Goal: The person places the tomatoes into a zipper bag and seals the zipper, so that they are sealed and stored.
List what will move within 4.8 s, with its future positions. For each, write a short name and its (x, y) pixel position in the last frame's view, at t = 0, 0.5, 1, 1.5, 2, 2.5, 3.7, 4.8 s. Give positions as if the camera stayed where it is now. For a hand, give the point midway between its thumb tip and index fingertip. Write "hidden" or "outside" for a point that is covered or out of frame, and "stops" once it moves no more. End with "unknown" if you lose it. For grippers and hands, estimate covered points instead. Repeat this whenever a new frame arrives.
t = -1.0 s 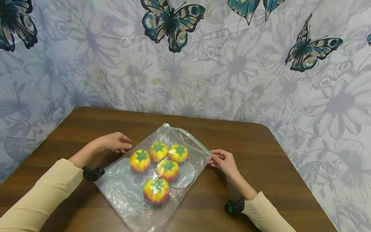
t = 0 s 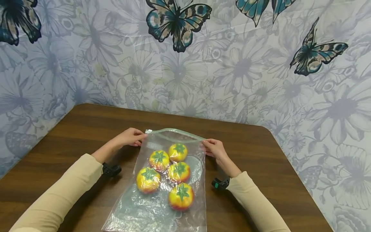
clear zipper bag of tomatoes: (165, 179) (166, 181) (171, 183) stops
left hand: (145, 137) (144, 138) (143, 140) (142, 133) (143, 132) (144, 131) (141, 130) (138, 131)
right hand: (202, 142) (204, 142) (209, 141) (209, 141) (194, 125) (149, 126) (164, 133) (197, 137)

